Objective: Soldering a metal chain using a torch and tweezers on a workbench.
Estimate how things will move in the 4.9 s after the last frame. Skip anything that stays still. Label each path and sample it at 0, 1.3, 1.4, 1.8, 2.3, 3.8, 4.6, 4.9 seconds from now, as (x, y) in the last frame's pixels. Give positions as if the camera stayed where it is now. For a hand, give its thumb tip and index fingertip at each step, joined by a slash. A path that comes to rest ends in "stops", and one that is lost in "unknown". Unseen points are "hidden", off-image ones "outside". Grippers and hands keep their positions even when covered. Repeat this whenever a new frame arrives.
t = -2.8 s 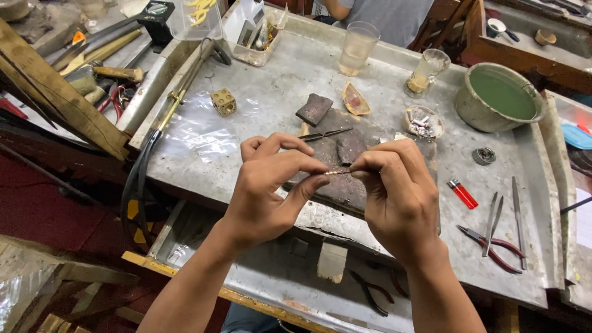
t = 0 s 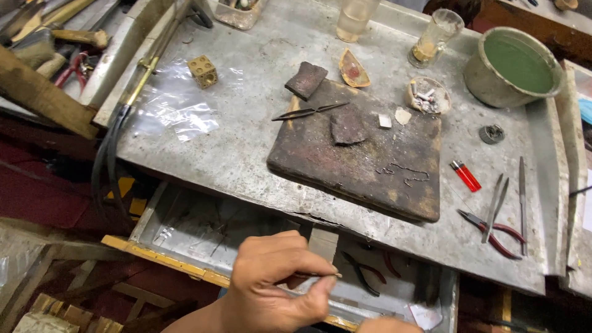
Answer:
thin gold chain: (337, 275) (270, 272) (269, 277) (265, 323) (280, 321) (309, 320) (312, 312) (310, 310)
pliers with black and red handles: (362, 272) (362, 272) (362, 272) (347, 300) (346, 332) (330, 320) (325, 315) (324, 311)
left hand: (334, 276)/(334, 274) (276, 274)/(272, 272) (274, 281)/(270, 280) (269, 327)/(268, 322) (287, 326)/(284, 316) (314, 324)/(313, 316) (309, 312)/(310, 310) (307, 307)/(309, 307)
right hand: (349, 320)/(359, 323) (327, 329)/(324, 316) outside/(320, 331) (367, 308)/(358, 289) outside/(351, 306) (363, 299)/(334, 282) (354, 294)/(328, 280) (353, 291)/(329, 277)

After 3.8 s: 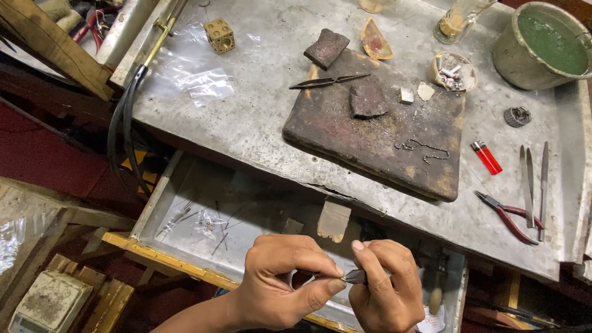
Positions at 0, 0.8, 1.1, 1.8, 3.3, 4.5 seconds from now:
thin gold chain: (337, 277) (336, 274) (333, 272) hidden (399, 291) (373, 260)
pliers with black and red handles: (361, 277) (356, 270) (353, 266) outside (457, 328) (435, 291)
red-handled pliers: (509, 215) (509, 215) (509, 215) (509, 215) (526, 216) (283, 273)
steel tweezers: (527, 186) (527, 186) (527, 186) (527, 186) (545, 199) (535, 188)
left hand: (342, 282)/(340, 275) (337, 270)/(337, 269) (334, 265)/(336, 266) (374, 285)/(383, 290) (493, 191)/(510, 197) (289, 249)/(299, 240)
right hand: (385, 267)/(357, 247) (375, 262)/(351, 246) (375, 259)/(352, 243) outside/(464, 328) (442, 317)/(441, 301) (422, 276)/(413, 264)

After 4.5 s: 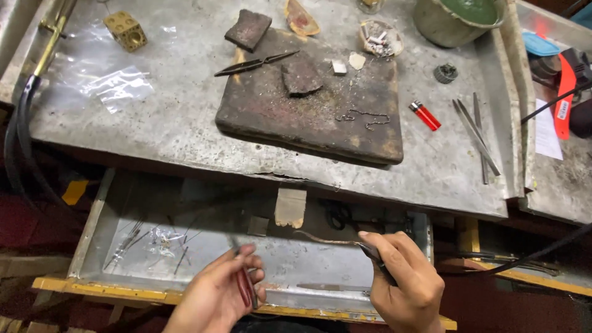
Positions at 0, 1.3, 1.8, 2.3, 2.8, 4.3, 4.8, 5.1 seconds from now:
thin gold chain: (327, 240) (298, 283) (297, 286) (299, 288) (308, 292) (309, 288) (281, 268) (282, 269)
pliers with black and red handles: (377, 257) (323, 283) (323, 285) (327, 284) (331, 286) stops
red-handled pliers: (244, 277) (270, 281) (272, 283) (276, 285) (291, 290) stops
left hand: (245, 251)/(256, 238) (250, 284)/(280, 262) (251, 287)/(281, 265) (265, 294)/(291, 267) (276, 303)/(306, 275) (276, 294)/(304, 273) (280, 301)/(306, 277) (279, 302)/(307, 277)
right hand: (378, 245)/(366, 235) (329, 270)/(314, 261) (334, 272)/(313, 264) (343, 270)/(316, 261) (345, 270)/(323, 260) (348, 264)/(329, 257) (342, 269)/(326, 256) (343, 270)/(325, 256)

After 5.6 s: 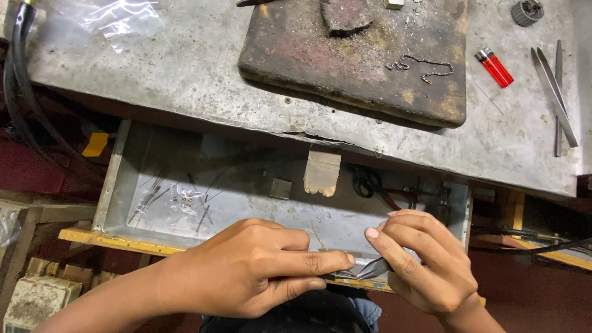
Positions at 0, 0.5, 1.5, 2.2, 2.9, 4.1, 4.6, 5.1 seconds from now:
thin gold chain: (319, 240) (354, 273) (357, 273) hidden hidden hidden hidden (375, 175)
pliers with black and red handles: (380, 266) (380, 266) (394, 267) (424, 292) (358, 262) (423, 212) (446, 235) (417, 200)
red-handled pliers: (339, 275) (339, 271) (343, 271) (337, 268) (305, 227) (332, 242) (283, 164) hidden
left hand: (319, 284)/(353, 259) (319, 281)/(351, 258) (320, 280)/(354, 258) (321, 270)/(365, 254) (319, 251)/(325, 223) (362, 235)/(359, 246) (387, 214)/(379, 223) (369, 174)/(373, 171)
right hand: (401, 251)/(372, 235) (394, 253)/(371, 235) (407, 248)/(380, 230) (373, 281)/(374, 275) (329, 251)/(334, 248) (419, 212)/(415, 187) (394, 224)/(394, 207) (387, 177)/(384, 182)

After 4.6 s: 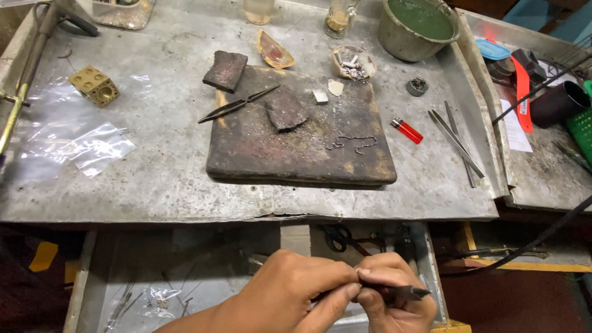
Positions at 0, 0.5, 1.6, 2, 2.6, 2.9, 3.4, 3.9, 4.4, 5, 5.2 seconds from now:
thin gold chain: hidden (338, 253) (326, 272) (325, 274) (327, 272) (347, 271) (336, 284) (334, 283) (350, 281) (328, 292) (327, 290)
pliers with black and red handles: (400, 293) (373, 271) (396, 265) stops
red-handled pliers: (263, 261) hidden (353, 282) (353, 281) (355, 279) (362, 276) (376, 289) (362, 287) (362, 286) (367, 299) (368, 296)
left hand: (354, 286)/(350, 293) (333, 255)/(335, 251) (339, 275)/(344, 272) (338, 274)/(344, 271) (337, 271)/(343, 271) (342, 265)/(345, 268) (349, 285)/(353, 286) (343, 280)/(348, 277) (339, 275)/(347, 279) (354, 299)/(356, 296) (355, 297)/(355, 294)
right hand: (363, 290)/(360, 273) (347, 251)/(347, 254) (344, 286)/(340, 267) (343, 286)/(339, 267) (349, 282)/(344, 264) (367, 269)/(358, 254) (401, 273)/(376, 258) (351, 283)/(348, 264) (360, 278)/(352, 263) (355, 288)/(343, 289) (353, 292)/(340, 287)

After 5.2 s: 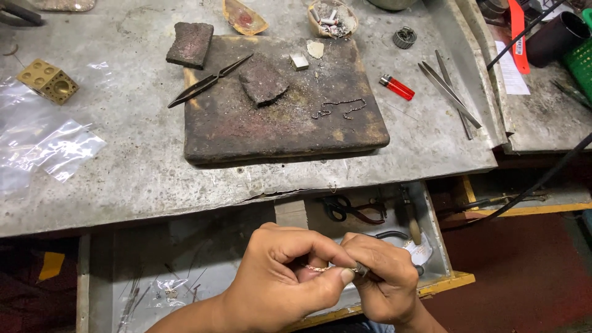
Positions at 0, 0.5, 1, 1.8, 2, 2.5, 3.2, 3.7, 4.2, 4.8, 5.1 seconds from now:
thin gold chain: (320, 268) (318, 266) (320, 267) (326, 239) (277, 233) (234, 227) (243, 222) (266, 243) (265, 196) (228, 112) (237, 106)
red-handled pliers: (362, 271) (360, 268) (360, 263) (368, 245) (364, 168) (353, 138) (433, 139) stops
left hand: (349, 272)/(349, 269) (344, 268)/(346, 264) (349, 265)/(347, 263) (325, 244)/(328, 244) (279, 240)/(280, 234) (242, 229)/(246, 223) (248, 231)/(244, 222) (246, 273)/(246, 250) (228, 217)/(219, 202) (202, 85)/(179, 79) (195, 85)/(189, 88)
right hand: (347, 266)/(334, 263) (341, 267)/(332, 257) (348, 261)/(338, 247) (352, 249)/(336, 242) (376, 173)/(359, 158) (380, 139)/(352, 117) (342, 208)/(338, 199) (277, 246)/(282, 240) (302, 182)/(306, 188) (284, 78)/(280, 85) (288, 79)/(287, 85)

